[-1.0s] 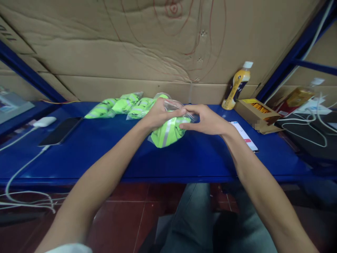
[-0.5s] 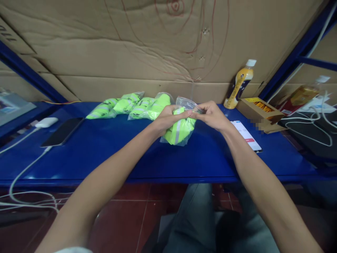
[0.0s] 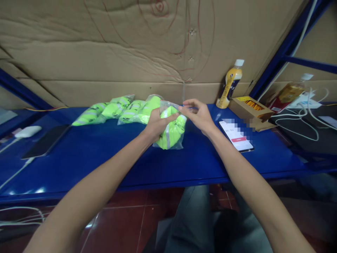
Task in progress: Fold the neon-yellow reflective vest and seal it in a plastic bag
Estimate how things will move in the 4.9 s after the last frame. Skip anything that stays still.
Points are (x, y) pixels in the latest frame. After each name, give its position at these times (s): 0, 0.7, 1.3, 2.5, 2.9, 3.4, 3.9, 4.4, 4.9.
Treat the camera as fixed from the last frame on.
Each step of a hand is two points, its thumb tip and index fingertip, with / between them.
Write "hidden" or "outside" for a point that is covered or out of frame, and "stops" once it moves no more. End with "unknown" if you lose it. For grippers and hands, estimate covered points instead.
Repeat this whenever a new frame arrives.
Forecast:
plastic bag with neon-yellow reflective vest: (171, 127) (173, 124) (167, 123) (170, 126) (172, 129) (172, 130) (171, 128) (176, 125) (171, 114)
left hand: (183, 114)/(176, 112) (169, 99)/(170, 110) (160, 96)/(164, 104) (168, 101)/(168, 108) (177, 105)/(174, 109) (181, 107)/(177, 109) (169, 99)/(169, 109) (177, 105)/(177, 110) (173, 106)/(172, 107)
right hand: (176, 109)/(180, 110) (183, 104)/(185, 109) (184, 105)/(186, 110) (179, 108)/(182, 108) (176, 109)/(179, 109) (176, 110)/(180, 109) (182, 107)/(181, 110) (191, 102)/(187, 109) (170, 127)/(176, 102)

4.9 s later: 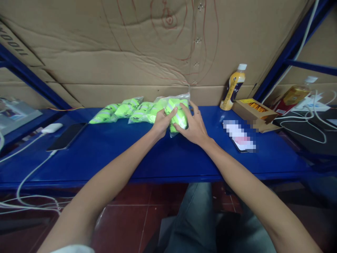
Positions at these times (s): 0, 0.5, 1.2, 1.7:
plastic bag with neon-yellow reflective vest: (177, 114) (205, 109) stops
plastic bag with neon-yellow reflective vest: (158, 108) (162, 109) (166, 103) (175, 123)
left hand: (179, 106)/(178, 108) (176, 109)/(172, 100) (170, 111)/(166, 96) (173, 116)/(178, 119)
right hand: (176, 126)/(182, 103) (196, 116)/(205, 98) (197, 118)/(202, 105) (187, 122)/(184, 115)

